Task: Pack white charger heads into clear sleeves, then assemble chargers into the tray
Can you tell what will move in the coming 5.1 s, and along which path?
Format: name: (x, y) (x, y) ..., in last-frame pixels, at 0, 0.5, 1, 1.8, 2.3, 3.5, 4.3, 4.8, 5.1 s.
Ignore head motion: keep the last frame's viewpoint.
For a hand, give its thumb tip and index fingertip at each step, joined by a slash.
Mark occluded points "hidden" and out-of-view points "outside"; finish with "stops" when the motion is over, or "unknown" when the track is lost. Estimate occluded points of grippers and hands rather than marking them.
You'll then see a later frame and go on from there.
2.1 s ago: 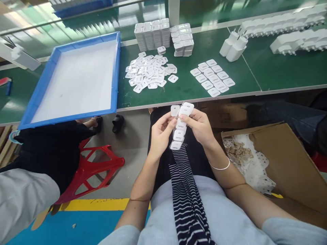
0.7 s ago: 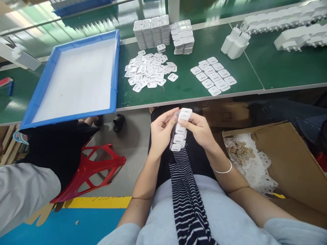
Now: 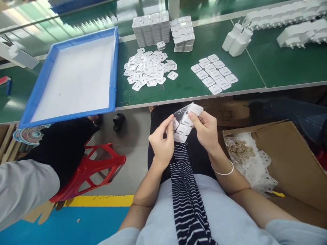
clear film sheet of white plates: (185, 122) (186, 123) (187, 124) (180, 126) (179, 127) (180, 124) stops
left hand: (173, 124)/(174, 116) (180, 128)/(180, 122) (182, 128)/(180, 122) (176, 134)/(177, 126) (176, 130)/(174, 128) (168, 125)/(167, 123) (166, 128)/(167, 125) (173, 129)/(174, 127) (172, 130)/(174, 128)
right hand: (190, 114)/(188, 117) (187, 113)/(185, 116) (185, 117)/(183, 117) (176, 126)/(178, 121) (174, 128)/(176, 122) (176, 124)/(178, 117) (175, 121)/(175, 119) stops

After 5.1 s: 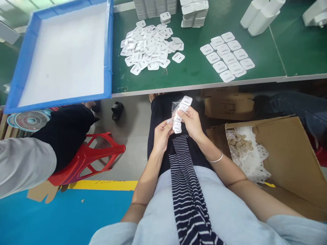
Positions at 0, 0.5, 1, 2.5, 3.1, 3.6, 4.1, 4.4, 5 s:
clear film sheet of white plates: (180, 114) (182, 113) (180, 116) (178, 116) (177, 119) (183, 111) (181, 113) (181, 114) (188, 113)
bunch of small white plates: (169, 122) (167, 121) (162, 118) (163, 125) (164, 123) (163, 125) (166, 124) (166, 123) (152, 122)
left hand: (173, 121)/(175, 119) (163, 118)/(165, 119) (163, 115)/(164, 112) (167, 120)/(167, 118) (168, 120)/(168, 118) (167, 122)/(168, 118) (170, 121)/(173, 119) (172, 121)/(174, 121) (151, 118)/(153, 118)
right hand: (178, 110)/(178, 111) (183, 108)/(184, 109) (181, 116)/(179, 111) (176, 117)/(176, 114) (177, 116)/(177, 115) (184, 109)/(184, 106) (180, 110)/(181, 107) (181, 111)/(181, 109) (186, 112)/(186, 108)

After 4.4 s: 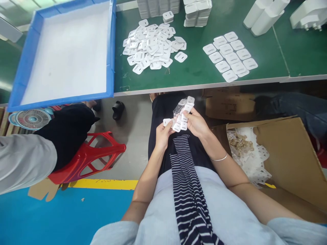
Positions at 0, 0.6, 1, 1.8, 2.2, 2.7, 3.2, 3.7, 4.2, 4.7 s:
clear film sheet of white plates: (183, 114) (190, 113) (176, 125) (178, 131) (178, 130) (174, 130) (199, 129) (222, 96) (205, 90) (209, 91)
bunch of small white plates: (168, 122) (153, 121) (163, 120) (164, 122) (164, 121) (161, 120) (172, 116) (179, 67) (179, 63) (179, 60)
left hand: (174, 121)/(175, 121) (152, 117)/(154, 118) (167, 119)/(169, 118) (171, 123)/(170, 122) (172, 124)/(171, 123) (168, 122)/(167, 122) (175, 117)/(176, 114) (168, 78)/(177, 72) (178, 71)/(189, 63) (181, 114)/(181, 110)
right hand: (182, 111)/(183, 109) (188, 112)/(187, 108) (173, 125)/(172, 122) (175, 130)/(173, 129) (176, 129)/(173, 127) (171, 128)/(169, 125) (200, 125)/(193, 122) (228, 87)/(223, 82) (208, 87)/(205, 86) (212, 89)/(209, 86)

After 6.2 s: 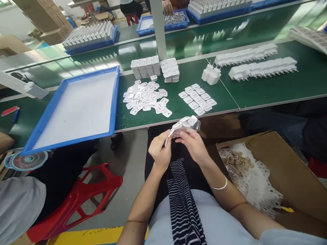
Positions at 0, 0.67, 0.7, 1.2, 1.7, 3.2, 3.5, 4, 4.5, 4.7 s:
clear film sheet of white plates: (184, 126) (179, 135) (181, 135) (179, 141) (177, 145) (171, 162) (173, 162) (173, 159) (173, 146) (180, 141)
small white plate: (167, 141) (153, 134) (144, 132) hidden hidden hidden hidden hidden hidden hidden
few small white plates: hidden hidden hidden hidden hidden hidden hidden hidden (163, 126) (152, 110)
left hand: (170, 136)/(172, 132) (149, 134)/(152, 134) (144, 135)/(146, 133) (175, 143)/(176, 135) (165, 137)/(167, 136) (168, 153)/(173, 153) (168, 151)/(172, 151) (169, 151)/(174, 146) (162, 124)/(165, 121) (149, 105)/(151, 103)
right hand: (182, 136)/(176, 131) (176, 140)/(179, 144) (177, 139)/(180, 143) (172, 148)/(173, 148) (173, 149)/(176, 151) (169, 169)/(172, 169) (172, 167)/(174, 169) (170, 166)/(174, 167) (173, 148)/(176, 149) (177, 144)/(179, 148)

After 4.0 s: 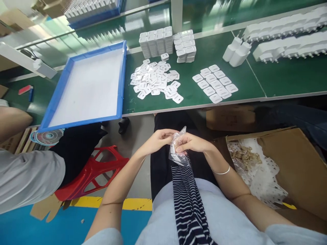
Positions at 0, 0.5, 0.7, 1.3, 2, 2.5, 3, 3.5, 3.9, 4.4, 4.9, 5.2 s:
clear film sheet of white plates: (179, 146) (181, 133) (190, 129) (200, 112) (202, 117) (215, 114) (201, 115) (204, 118) (209, 123) (205, 124) (197, 128) (193, 133)
few small white plates: hidden (172, 111) (160, 92) hidden hidden hidden hidden hidden hidden hidden hidden hidden
small white plate: hidden hidden hidden hidden (185, 120) (152, 98) hidden hidden hidden hidden hidden hidden
small stack of white plates: hidden hidden hidden hidden hidden hidden hidden (185, 117) (169, 97) (179, 105) (191, 115) (194, 122)
left hand: (176, 139)/(181, 134) (171, 109)/(174, 106) (158, 86)/(160, 85) (177, 99)/(177, 86) (180, 123)/(180, 119) (148, 97)/(151, 94) (185, 97)/(193, 93) (193, 120)/(196, 114) (170, 98)/(172, 105) (188, 122)/(190, 122) (186, 116)/(193, 112) (193, 127)/(199, 123)
right hand: (175, 153)/(179, 155) (181, 135)/(184, 137) (186, 132)/(188, 136) (196, 116)/(196, 116) (191, 123)/(188, 120) (207, 116)/(206, 114) (197, 119)/(195, 115) (195, 120)/(191, 124) (199, 121)/(198, 122) (195, 122)/(191, 121) (190, 130)/(185, 134) (186, 135)/(184, 140)

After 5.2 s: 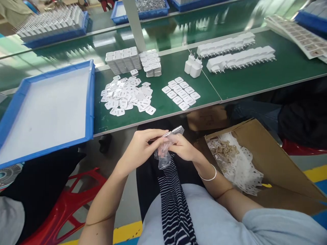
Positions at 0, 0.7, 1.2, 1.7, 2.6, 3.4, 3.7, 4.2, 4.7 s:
clear film sheet of white plates: (167, 145) (164, 153) (163, 162) (169, 167) (216, 144) hidden hidden hidden hidden
clear film sheet of white plates: (181, 93) (181, 93) (181, 93) (181, 93) (180, 90) (181, 131) (176, 141) (175, 152) (177, 158)
small stack of white plates: (167, 134) (164, 132) (163, 144) (145, 128) hidden hidden hidden hidden hidden
left hand: (165, 139)/(171, 134) (159, 138)/(167, 130) (161, 147)/(167, 140) (141, 125)/(146, 119) (193, 109)/(193, 94) (176, 141)/(179, 127) (168, 139)/(169, 126) (171, 142)/(173, 136) (171, 140)/(169, 148)
right hand: (161, 147)/(161, 153) (160, 159)/(160, 159) (162, 163)/(160, 162) (169, 171)/(168, 163) (216, 135)/(218, 134) (180, 136)/(179, 131) (173, 139)/(170, 134) (170, 151)/(169, 151) (172, 157)/(171, 154)

